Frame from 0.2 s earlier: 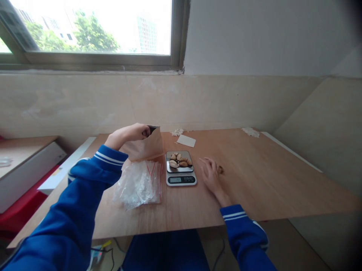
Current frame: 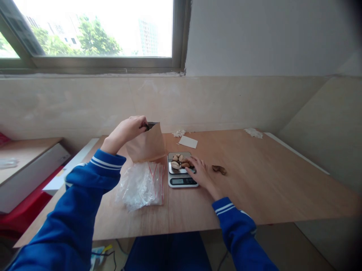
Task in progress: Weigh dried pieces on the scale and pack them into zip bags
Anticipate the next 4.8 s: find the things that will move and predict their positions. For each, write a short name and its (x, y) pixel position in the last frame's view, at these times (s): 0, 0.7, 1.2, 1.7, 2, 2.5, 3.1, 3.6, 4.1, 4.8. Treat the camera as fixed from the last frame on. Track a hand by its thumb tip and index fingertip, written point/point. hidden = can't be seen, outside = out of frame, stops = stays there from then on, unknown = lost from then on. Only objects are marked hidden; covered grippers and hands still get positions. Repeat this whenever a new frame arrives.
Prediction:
bunch of thin brown dried pieces: (186, 164) (214, 170) (214, 169) (214, 169) (214, 169) (214, 169) (214, 169) (214, 169) (216, 170) (224, 172)
long dark dried piece: (219, 170) hidden hidden (225, 170) (229, 172) (188, 163) (191, 167) stops
brown dried slice: (145, 126) (184, 160) stops
left hand: (146, 128)/(147, 128) (184, 158)/(184, 157) (187, 159)/(187, 159) (169, 160)/(170, 161) (152, 180)/(152, 176) (152, 185)/(153, 180) (152, 186)/(153, 181) (152, 186)/(153, 181) (150, 183)/(147, 177) (142, 182)/(142, 184)
right hand: (188, 167)/(186, 159) (215, 172)/(216, 167) (221, 170)/(220, 165) (226, 174)/(223, 167) (234, 173)/(230, 170) (194, 165)/(191, 164) (213, 170)/(211, 164) (214, 171)/(213, 166) (215, 171)/(216, 167) (223, 173)/(226, 170)

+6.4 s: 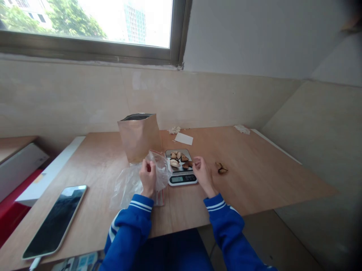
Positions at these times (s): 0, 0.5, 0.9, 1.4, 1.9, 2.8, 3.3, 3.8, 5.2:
clear zip bag with red seal: (159, 169) (158, 172) (158, 173) (159, 173) (159, 173) (154, 172) (156, 173) (156, 173) (156, 179)
long dark dried piece: (189, 163) (164, 162) (166, 164) (163, 167) (161, 171) hidden hidden hidden hidden
brown dried slice: (184, 158) hidden hidden hidden hidden (187, 157) (156, 170) hidden hidden
pale oval dried slice: (174, 163) (174, 163) (174, 163) (174, 163) (174, 154) (155, 169) (156, 169) (157, 170) hidden
bunch of small pale dried slices: (176, 155) (176, 155) (176, 155) (176, 155) (176, 155) (176, 155) (176, 155) (174, 153) (154, 160)
right hand: (194, 164)/(194, 160) (168, 160)/(164, 158) (168, 160)/(164, 158) (173, 165)/(170, 160) (169, 156)/(169, 149) (184, 158)/(184, 153) (156, 170)/(158, 171) (172, 153)/(168, 151) (152, 160)/(153, 159)

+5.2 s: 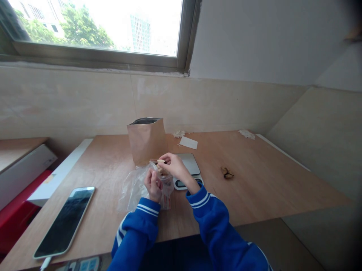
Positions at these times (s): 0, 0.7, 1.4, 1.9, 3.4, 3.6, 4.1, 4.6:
clear zip bag with red seal: (163, 181) (162, 179) (162, 175) (177, 162) (186, 182) (188, 183) (190, 186) (191, 186)
left hand: (155, 171)/(155, 179) (163, 174)/(164, 177) (158, 176)/(163, 181) (156, 176)/(156, 174) (168, 168)/(168, 177) (170, 169)/(171, 174) (172, 172)/(173, 176) (175, 175)/(175, 176)
right hand: (159, 163)/(160, 162) (154, 165)/(159, 167) (170, 173)/(165, 170) (194, 155)/(190, 157) (206, 171)/(203, 173) (207, 174)/(204, 174) (208, 175)/(205, 175) (209, 175)/(206, 175)

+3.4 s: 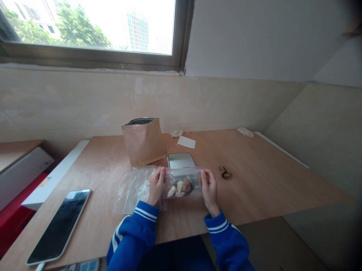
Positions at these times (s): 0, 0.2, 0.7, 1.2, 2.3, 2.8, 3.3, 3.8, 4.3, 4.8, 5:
clear zip bag with red seal: (183, 183) (185, 184) (187, 187) (188, 187) (187, 187) stops
left hand: (164, 168)/(165, 178) (166, 169)/(168, 175) (168, 173)/(170, 176) (172, 175)/(171, 177) (168, 175)/(168, 177) (168, 175)/(168, 175) (171, 176)/(170, 177) (172, 177)/(170, 178) (174, 179)/(173, 180) stops
right hand: (203, 171)/(200, 173) (204, 173)/(201, 174) (205, 174)/(202, 175) (206, 175)/(203, 175) (207, 175)/(204, 176) (204, 175)/(201, 175) (201, 176)/(198, 175) stops

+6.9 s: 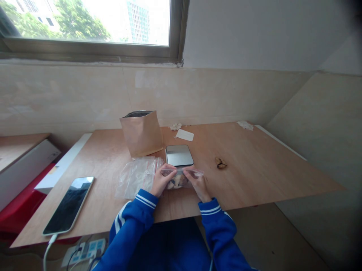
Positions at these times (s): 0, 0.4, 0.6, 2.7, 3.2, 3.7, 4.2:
clear zip bag with red seal: (181, 178) (181, 179) (181, 179) (216, 148) stops
bunch of thin brown dried pieces: (221, 163) (221, 163) (221, 163) (221, 163) (219, 162) (182, 150) (180, 151)
left hand: (177, 171)/(175, 170) (177, 171)/(177, 171) (178, 171)/(177, 171) (161, 160)/(168, 171) (162, 161)/(167, 171) (161, 162)/(166, 171) (166, 164)/(171, 175)
right hand: (185, 171)/(183, 171) (184, 171)/(182, 172) (183, 171)/(182, 173) (223, 139)/(229, 135) (220, 165)/(214, 158) (183, 150)/(176, 146) (208, 155)/(205, 147)

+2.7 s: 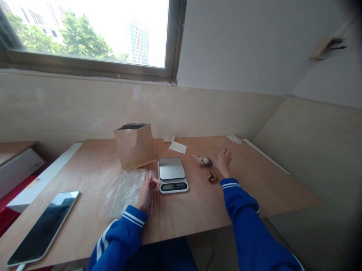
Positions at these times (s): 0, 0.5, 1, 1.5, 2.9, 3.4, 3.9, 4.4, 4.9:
bunch of thin brown dried pieces: (213, 178) (210, 175) (174, 163) stops
handful of dark dried pieces: hidden hidden hidden hidden hidden hidden (144, 136) (167, 154) (168, 168)
right hand: (214, 152)/(219, 149) (211, 179)/(205, 171) (175, 163)/(169, 158) (200, 168)/(198, 160) (201, 169)/(200, 164) stops

